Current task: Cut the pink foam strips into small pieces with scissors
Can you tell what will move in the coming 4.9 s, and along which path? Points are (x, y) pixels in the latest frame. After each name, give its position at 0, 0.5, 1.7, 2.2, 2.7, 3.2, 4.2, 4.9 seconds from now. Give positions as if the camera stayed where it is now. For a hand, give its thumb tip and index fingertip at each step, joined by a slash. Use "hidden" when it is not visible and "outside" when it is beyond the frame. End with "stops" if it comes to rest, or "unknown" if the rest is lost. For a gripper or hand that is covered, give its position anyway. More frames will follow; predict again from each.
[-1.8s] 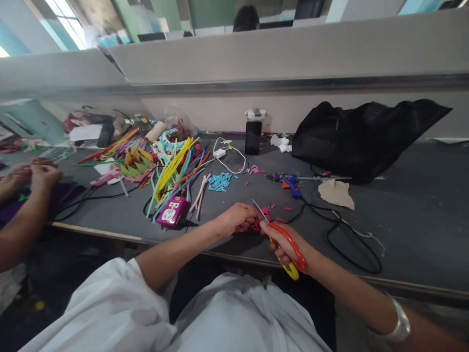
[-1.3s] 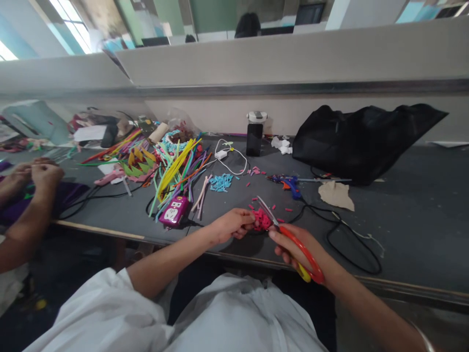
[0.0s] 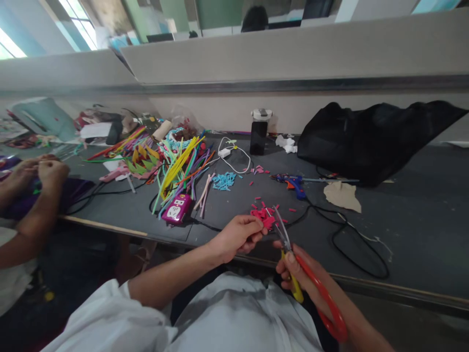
scissors with red and yellow handles: (295, 262) (285, 258) (278, 239) (277, 236) (292, 234) (294, 241) (301, 246) (280, 257)
bunch of pink strips: (267, 226) (268, 233) (262, 221) (260, 220) (272, 238) (271, 247) (269, 229) (264, 231)
left hand: (269, 224)/(266, 234) (272, 229)/(270, 237) (266, 216)/(259, 222) (264, 213)/(262, 220) (274, 237)/(272, 246) (277, 238)/(276, 254) (272, 232)/(265, 242) (268, 230)/(264, 237)
right hand: (285, 249)/(275, 244) (275, 248)/(269, 247) (262, 227)/(266, 238) (262, 224)/(264, 237) (275, 241)/(276, 218) (283, 246)/(278, 229) (284, 242)/(281, 232) (266, 247)/(266, 258)

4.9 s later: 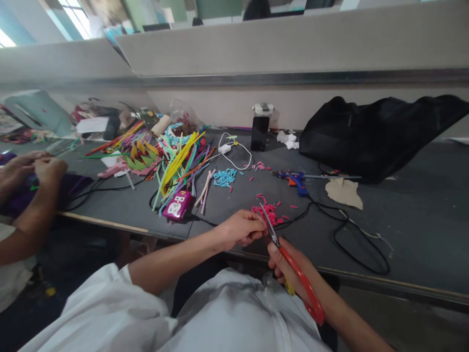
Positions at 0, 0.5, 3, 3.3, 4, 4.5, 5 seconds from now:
scissors with red and yellow handles: (283, 254) (280, 241) (336, 246) (336, 245) (329, 234) (321, 206) (323, 205)
right hand: (269, 244)/(268, 255) (268, 231)/(269, 245) (329, 242)/(320, 237) (330, 239)/(319, 234) (324, 229)/(311, 218) (311, 205)/(306, 197) (312, 206)/(307, 198)

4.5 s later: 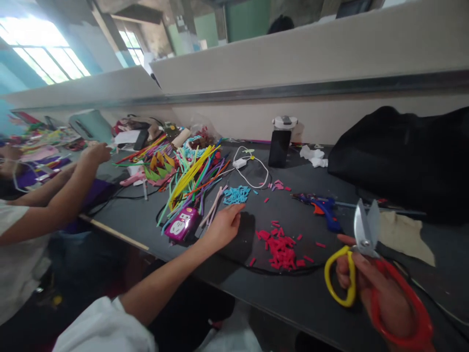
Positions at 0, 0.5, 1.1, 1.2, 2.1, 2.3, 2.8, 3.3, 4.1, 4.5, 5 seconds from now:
scissors with red and yellow handles: (368, 259) (370, 258) (369, 256) (368, 255) (362, 251) (364, 252) (367, 254) (343, 245) (309, 231) (301, 232) (306, 234)
cluster of light pink pieces: (277, 186) (277, 186) (277, 186) (277, 186) (273, 179) (269, 177) (258, 173) stops
small pink piece: (287, 189) (287, 189) (287, 189) (287, 189) (287, 189) (287, 189) (289, 191) (275, 220) (282, 213) (286, 225) (282, 210)
left hand: (240, 217)/(250, 209) (278, 218)/(287, 214) (265, 178)/(270, 178) (266, 178)/(272, 175) (272, 179)/(278, 176) (272, 181)/(275, 181) (284, 194)/(285, 196) (273, 223)/(275, 221) (284, 217)/(283, 214) (289, 228)/(287, 224) (281, 216)/(281, 212)

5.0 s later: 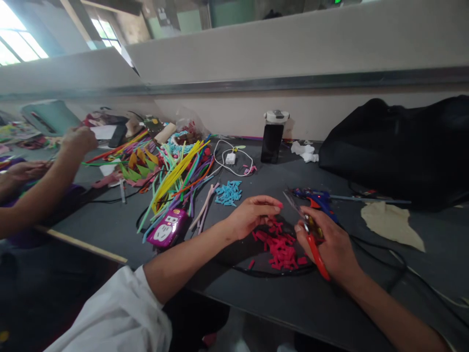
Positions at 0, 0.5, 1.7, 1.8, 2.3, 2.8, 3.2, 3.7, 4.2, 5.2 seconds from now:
scissors with red and yellow handles: (309, 230) (302, 223) (302, 224) (301, 224) (300, 224) (302, 227) (302, 227) (302, 228) (311, 220) (320, 221)
small pink piece: (280, 205) (283, 204) (281, 206) (280, 205) (279, 205) (279, 206) (279, 206) (281, 206) (277, 202) (289, 231)
left hand: (282, 212)/(280, 208) (284, 211)/(282, 205) (285, 212)/(281, 209) (285, 212)/(281, 210) (283, 212)/(279, 210) (285, 213)/(279, 210) (285, 213)/(279, 210) (285, 213)/(279, 210) (279, 209)/(277, 210) (291, 230)/(289, 234)
right hand: (299, 226)/(297, 210) (299, 228)/(293, 209) (301, 229)/(294, 210) (302, 230)/(293, 209) (298, 229)/(292, 205) (298, 230)/(292, 206) (298, 231)/(292, 208) (302, 231)/(291, 207) (305, 220)/(305, 202) (296, 226)/(300, 207)

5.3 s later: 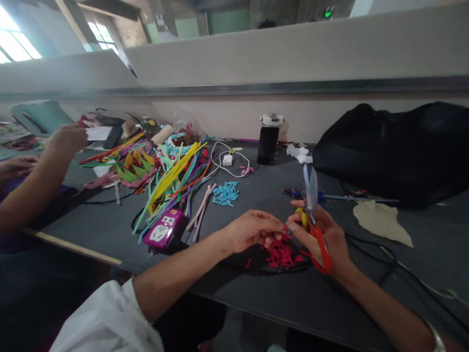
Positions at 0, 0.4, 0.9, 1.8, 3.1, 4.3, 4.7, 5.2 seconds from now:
scissors with red and yellow handles: (311, 217) (299, 222) (292, 223) (292, 224) (302, 349) (298, 290) (301, 291) (316, 292)
small pink piece: (285, 229) (262, 194) (257, 191) (257, 192) (233, 278) hidden hidden hidden
left hand: (288, 228)/(286, 232) (265, 198)/(263, 199) (258, 194)/(258, 196) (258, 196)/(258, 198) (240, 267)/(235, 264) (273, 303)/(268, 302) (276, 305)/(273, 304) (289, 309)/(284, 305)
right hand: (291, 224)/(293, 204) (294, 224)/(289, 204) (296, 226)/(287, 207) (297, 227)/(287, 210) (314, 347)/(293, 309) (273, 292)/(277, 268) (282, 293)/(286, 272) (292, 296)/(288, 268)

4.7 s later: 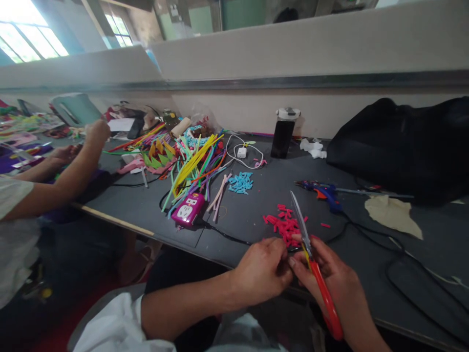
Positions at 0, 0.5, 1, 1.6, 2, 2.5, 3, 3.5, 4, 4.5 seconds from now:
scissors with red and yellow handles: (311, 258) (325, 256) (313, 264) (325, 286) (337, 343) outside outside outside hidden hidden
small pink piece: hidden hidden (279, 229) (293, 249) (311, 339) hidden outside outside (267, 194) (279, 196)
left hand: (288, 267)/(286, 266) (302, 266)/(296, 266) (281, 232)/(279, 229) (287, 244)/(285, 241) (297, 300)/(291, 294) outside/(309, 351) outside (266, 347)/(263, 345) (263, 195)/(267, 196) (263, 222)/(266, 224)
right hand: (294, 258)/(298, 245) (304, 258)/(300, 239) (305, 265)/(303, 242) (320, 291)/(314, 263) (334, 348)/(322, 310) outside outside outside unknown

